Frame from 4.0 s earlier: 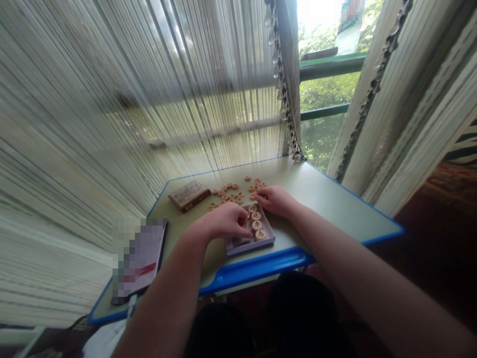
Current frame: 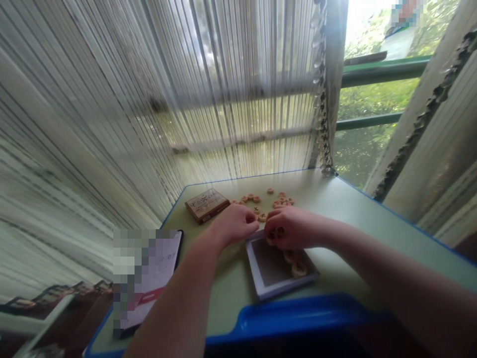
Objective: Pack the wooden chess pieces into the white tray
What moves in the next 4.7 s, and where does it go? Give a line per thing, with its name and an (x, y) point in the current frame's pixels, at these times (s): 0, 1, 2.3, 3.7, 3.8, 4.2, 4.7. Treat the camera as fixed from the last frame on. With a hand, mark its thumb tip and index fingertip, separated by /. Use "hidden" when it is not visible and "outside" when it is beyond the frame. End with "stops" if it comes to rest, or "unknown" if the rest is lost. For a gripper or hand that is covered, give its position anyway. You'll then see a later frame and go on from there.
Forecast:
round wooden chess piece: hidden hidden hidden (264, 201) (264, 201) (259, 232) (262, 256)
left hand: (255, 225)/(252, 232) (253, 210)/(258, 210) (251, 208)/(255, 208) (264, 205)/(265, 201) (264, 205)/(265, 201) (251, 204)/(252, 204) (250, 206)/(251, 206)
right hand: (275, 242)/(267, 240) (274, 212)/(273, 213) (273, 211)/(269, 200) (268, 207)/(265, 200) (269, 207)/(266, 200) (267, 239)/(261, 228) (272, 268)/(264, 256)

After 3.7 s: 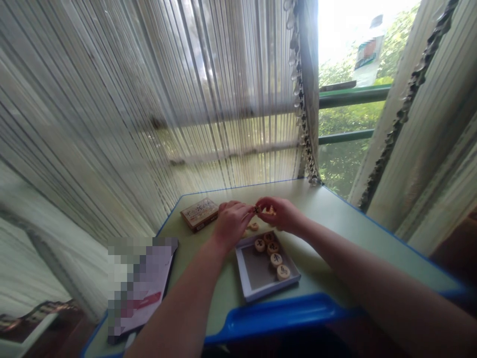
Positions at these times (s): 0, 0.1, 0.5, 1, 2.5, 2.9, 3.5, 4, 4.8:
round wooden chess piece: (256, 210) (256, 210) (249, 243) (253, 267) (259, 259) (260, 258) (261, 257) (264, 260) (264, 260)
left hand: (254, 213)/(255, 210) (255, 214)/(255, 210) (242, 213)/(244, 213) (242, 215)/(244, 214) (245, 219)/(246, 224) (246, 219)/(246, 224) (247, 219)/(246, 225) (245, 224)/(245, 228) (243, 219)/(245, 213)
right hand: (259, 215)/(256, 208) (259, 215)/(256, 208) (255, 244)/(251, 234) (260, 272)/(254, 261) (265, 260)/(259, 260) (266, 259)/(259, 260) (263, 256)/(260, 256) (265, 227)/(259, 230) (265, 221)/(264, 224)

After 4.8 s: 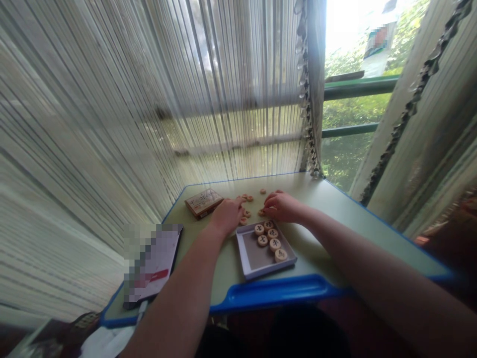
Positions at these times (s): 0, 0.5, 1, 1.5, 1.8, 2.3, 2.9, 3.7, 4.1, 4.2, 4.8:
round wooden chess piece: hidden hidden (265, 212) (260, 209) (258, 220) (253, 228) (253, 233) stops
left hand: (243, 208)/(245, 202) (224, 210)/(233, 199) (221, 210)/(227, 206) (248, 223)/(246, 222) (244, 231)/(245, 233) (239, 227)/(239, 229) (238, 227)/(240, 230) (238, 227)/(239, 231) (236, 222)/(237, 222) (228, 217)/(233, 213) (229, 215)/(232, 212)
right hand: (264, 210)/(263, 213) (277, 202)/(277, 204) (264, 212)/(263, 211) (262, 211)/(258, 207) (262, 224)/(256, 220) (260, 234)/(252, 231) (257, 238)/(251, 235) (256, 237)/(251, 234) (259, 216)/(253, 215) (266, 205)/(261, 202) (276, 198)/(273, 198)

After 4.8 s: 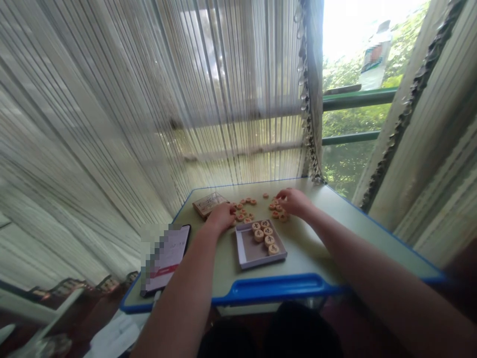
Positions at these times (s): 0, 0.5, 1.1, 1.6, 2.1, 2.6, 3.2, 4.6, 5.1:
round wooden chess piece: (280, 201) (282, 214) (249, 244) (250, 249) (257, 248) (258, 247) (259, 246) hidden hidden
round wooden chess piece: hidden hidden hidden hidden hidden (242, 210) (252, 206) (257, 246) (255, 252)
left hand: (234, 217)/(237, 215) (241, 213)/(242, 208) (238, 217)/(243, 213) (240, 214)/(243, 209) (240, 214)/(243, 210) (240, 213)/(244, 209) (253, 208)/(252, 202) (248, 203)/(247, 206) (247, 206)/(246, 209)
right hand: (278, 202)/(275, 201) (285, 221)/(281, 219) (255, 244)/(250, 240) (254, 251)/(251, 250) (261, 249)/(260, 252) (260, 249)/(257, 250) (253, 212)/(256, 215) (266, 248)/(258, 243) (262, 248)/(256, 248)

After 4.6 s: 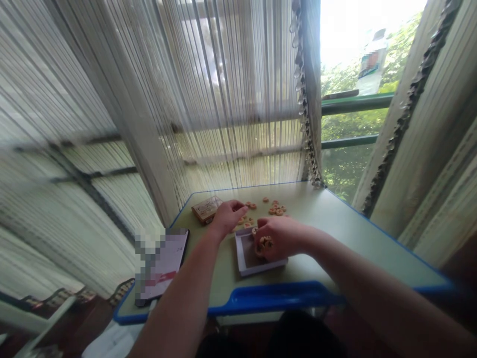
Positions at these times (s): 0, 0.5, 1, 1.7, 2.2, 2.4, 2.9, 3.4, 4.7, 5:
left hand: (249, 208)/(247, 211) (247, 211)/(247, 214) (249, 212)/(248, 216) (248, 214)/(247, 216) (248, 214)/(246, 217) (248, 215)/(247, 216) (247, 213)/(247, 216) (246, 221)/(254, 222) (249, 218)/(255, 220) (250, 218)/(256, 216)
right hand: (267, 255)/(259, 249) (263, 254)/(257, 254) (256, 259)/(251, 259) (259, 263)/(251, 259) (262, 254)/(260, 248) (262, 255)/(263, 249) (262, 251)/(265, 246) (262, 252)/(265, 247) stops

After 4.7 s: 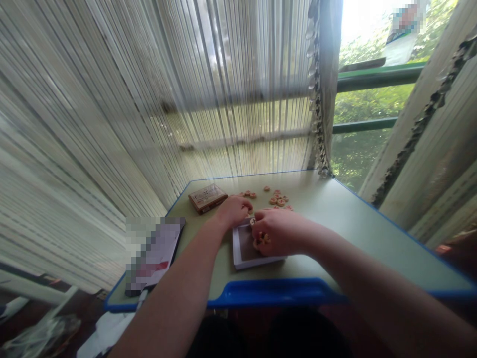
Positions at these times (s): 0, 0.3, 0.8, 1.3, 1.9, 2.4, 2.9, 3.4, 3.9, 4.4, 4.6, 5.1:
round wooden chess piece: hidden hidden hidden (247, 199) (245, 228) (241, 244) (242, 255) (251, 253) (255, 252) (258, 252) stops
left hand: (247, 208)/(253, 210) (248, 207)/(254, 206) (251, 211)/(254, 205) (249, 201)/(248, 195) (247, 231)/(249, 224) (245, 242)/(245, 239) (241, 254)/(243, 253) (254, 256)/(245, 256) (251, 256)/(248, 257) (254, 256)/(252, 259) (255, 256)/(254, 259) (257, 258)/(258, 261)
right hand: (259, 244)/(260, 243) (259, 244)/(260, 242) (289, 192)/(287, 191) (283, 199)/(281, 201) (288, 203)/(287, 202) (286, 202)/(286, 202) stops

